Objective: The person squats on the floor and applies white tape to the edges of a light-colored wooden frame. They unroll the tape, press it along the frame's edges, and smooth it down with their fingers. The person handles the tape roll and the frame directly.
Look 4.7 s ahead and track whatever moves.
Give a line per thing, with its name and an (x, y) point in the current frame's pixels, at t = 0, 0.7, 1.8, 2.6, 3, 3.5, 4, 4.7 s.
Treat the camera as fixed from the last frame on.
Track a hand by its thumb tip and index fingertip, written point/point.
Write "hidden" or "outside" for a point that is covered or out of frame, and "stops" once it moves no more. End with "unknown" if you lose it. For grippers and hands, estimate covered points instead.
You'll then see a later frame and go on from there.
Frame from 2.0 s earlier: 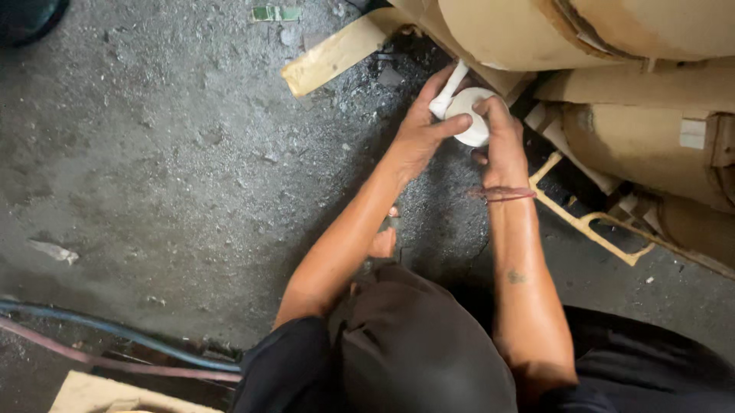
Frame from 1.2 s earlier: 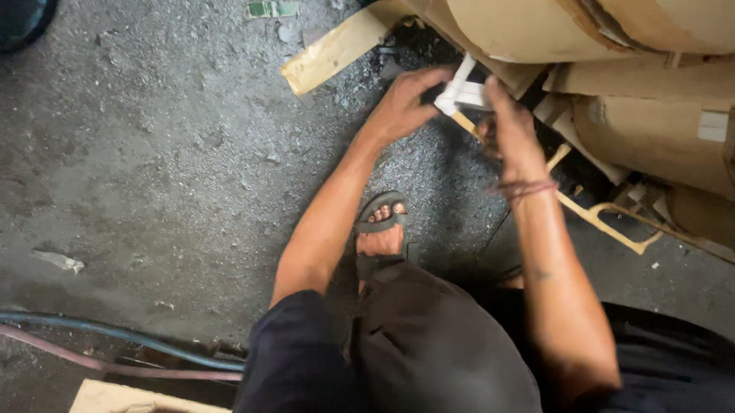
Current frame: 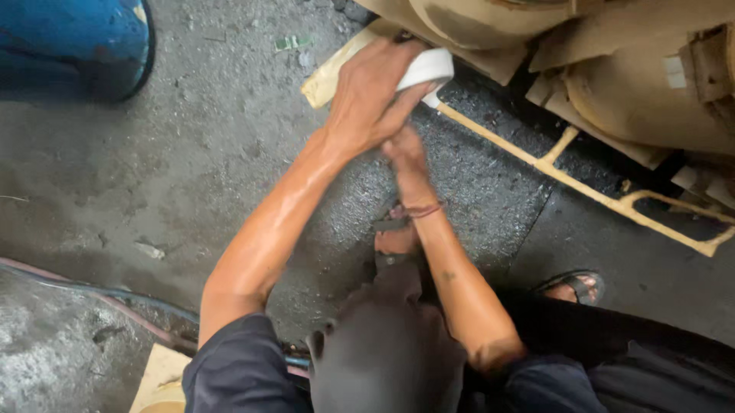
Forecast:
white tape roll: (423, 70) (482, 95) (415, 127) (365, 153) (466, 96) (491, 96) (413, 132) (402, 153)
left hand: (431, 96)/(423, 55) (481, 130)/(481, 100) (423, 122)/(419, 110) (392, 151)/(374, 135) (481, 124)/(453, 93) (471, 124)/(480, 104) (423, 139)/(415, 129) (423, 149)/(403, 126)
right hand: (392, 141)/(387, 110) (465, 101)/(463, 87) (437, 125)/(408, 119) (459, 114)/(436, 115) (468, 103)/(454, 80) (477, 91)/(475, 69) (427, 148)/(420, 136) (424, 137)/(404, 129)

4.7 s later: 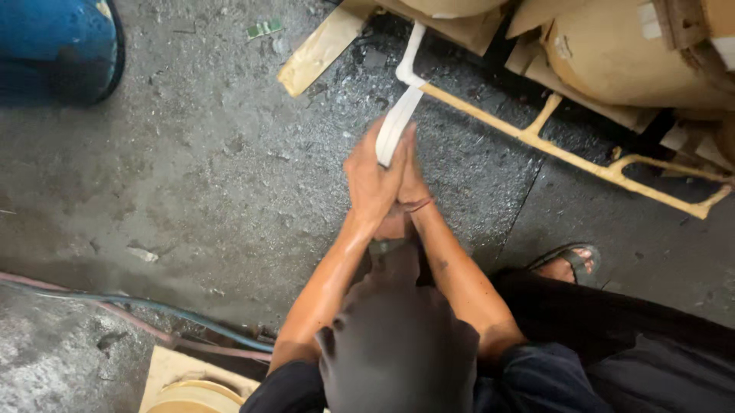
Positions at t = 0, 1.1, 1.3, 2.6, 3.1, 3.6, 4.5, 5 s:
white tape roll: (390, 140) (416, 122) (418, 108) (427, 123) (410, 161) (419, 150) (432, 134) (422, 152)
left hand: (412, 135)/(391, 112) (433, 115)/(427, 110) (431, 109)/(428, 108) (452, 120)/(444, 112) (426, 155)/(414, 130) (510, 103)/(495, 80) (449, 125)/(444, 120) (434, 160)/(423, 129)
right hand: (414, 127)/(393, 121) (427, 142)/(412, 124) (435, 131)/(410, 123) (445, 135)/(422, 121) (423, 136)/(405, 132) (449, 103)/(464, 83) (456, 134)/(426, 124) (458, 138)/(426, 133)

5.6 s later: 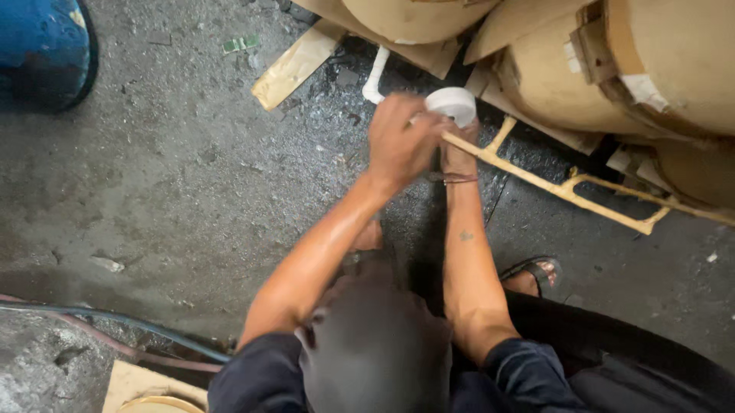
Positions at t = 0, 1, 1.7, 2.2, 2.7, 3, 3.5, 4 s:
white tape roll: (451, 107) (405, 181) (434, 149) (423, 139) (457, 155) (447, 153) (434, 151) (432, 198)
left hand: (452, 128)/(439, 111) (417, 181)/(406, 151) (437, 155)/(423, 143) (440, 145)/(430, 139) (463, 168)/(452, 140) (506, 158)/(493, 130) (459, 151)/(445, 137) (447, 194)/(440, 169)
right hand: (448, 115)/(447, 102) (417, 158)/(402, 141) (448, 149)/(436, 138) (432, 150)/(403, 146) (457, 147)/(451, 125) (463, 139)/(473, 118) (451, 159)/(428, 140) (440, 162)/(412, 159)

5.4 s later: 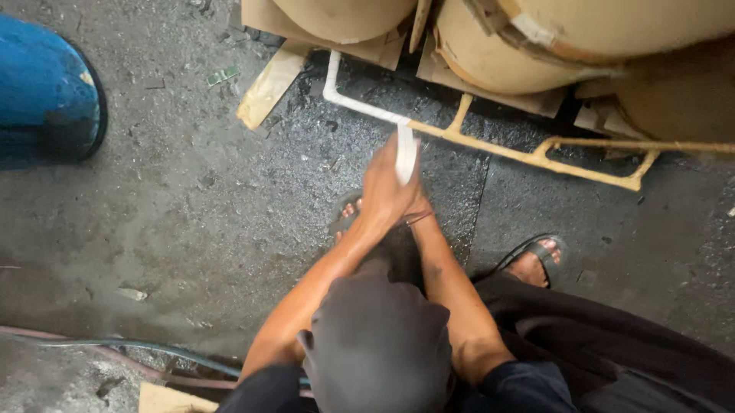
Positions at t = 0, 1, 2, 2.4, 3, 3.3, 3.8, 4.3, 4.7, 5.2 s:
white tape roll: (405, 159) hidden (445, 133) (415, 125) (423, 120) (427, 118) (449, 104) (443, 85) (439, 73) (433, 65)
left hand: (419, 151)/(405, 136) (487, 112)/(465, 96) (422, 122)/(402, 95) (427, 116)/(420, 110) (453, 140)/(445, 127) (436, 126)/(423, 119) (456, 115)/(437, 100) (453, 73)/(432, 63) (450, 67)/(419, 63) (433, 70)/(414, 68)
right hand: (417, 147)/(391, 142) (454, 101)/(460, 84) (441, 139)/(442, 121) (446, 150)/(443, 150) (438, 132)/(418, 130) (426, 137)/(410, 122) (471, 98)/(453, 90) (460, 81)/(447, 83) (462, 74)/(434, 78) (464, 82)/(440, 87)

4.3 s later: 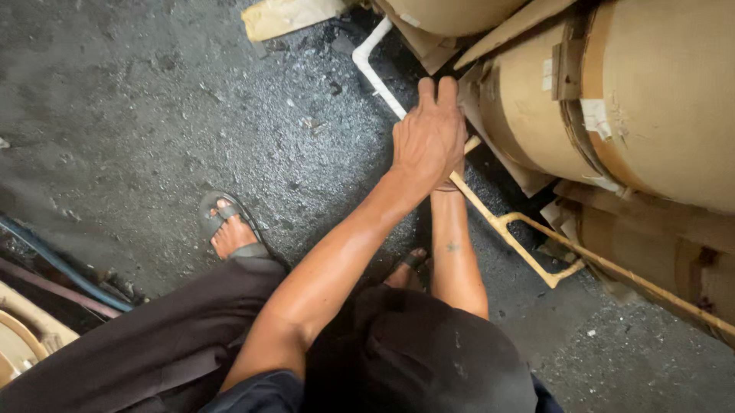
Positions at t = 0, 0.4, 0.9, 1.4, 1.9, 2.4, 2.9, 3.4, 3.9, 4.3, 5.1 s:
white tape roll: (442, 117) (442, 106) (437, 97) (414, 157) (407, 190) (430, 154) (446, 130) (430, 168) (457, 165) (452, 145) (445, 117)
left hand: (457, 113)/(447, 94) (459, 106)/(438, 86) (442, 100)/(427, 88) (438, 165)/(423, 150) (423, 190)/(408, 160) (469, 95)/(438, 85) (453, 136)/(443, 112) (450, 178)/(431, 167) (459, 179)/(451, 141) (475, 115)/(459, 90) (448, 117)/(425, 107)
right hand: (447, 125)/(436, 119) (455, 119)/(431, 108) (449, 127)/(429, 119) (432, 170)/(406, 157) (416, 179)/(406, 160) (419, 139)/(429, 112) (460, 139)/(440, 130) (438, 179)/(416, 172) (442, 176)/(425, 159) (467, 134)/(461, 115) (460, 130)/(440, 121)

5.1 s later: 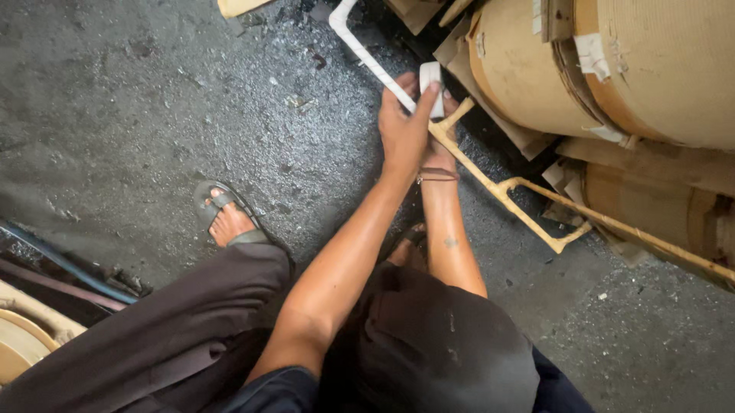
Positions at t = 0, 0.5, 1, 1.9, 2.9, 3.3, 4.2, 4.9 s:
white tape roll: (431, 89) (428, 155) (427, 167) (444, 96) (441, 157) (481, 161) hidden (445, 161)
left hand: (431, 87)/(408, 79) (433, 161)/(419, 131) (433, 155)/(424, 143) (453, 91)/(439, 61) (459, 162)/(440, 137) (481, 170)/(484, 143) (527, 170)/(539, 157) (457, 150)/(453, 140)
right hand: (448, 103)/(428, 95) (448, 161)/(432, 151) (441, 173)/(423, 158) (437, 155)/(419, 133) (455, 172)/(432, 162) (440, 182)/(424, 173) (479, 136)/(479, 128) (452, 172)/(437, 149)

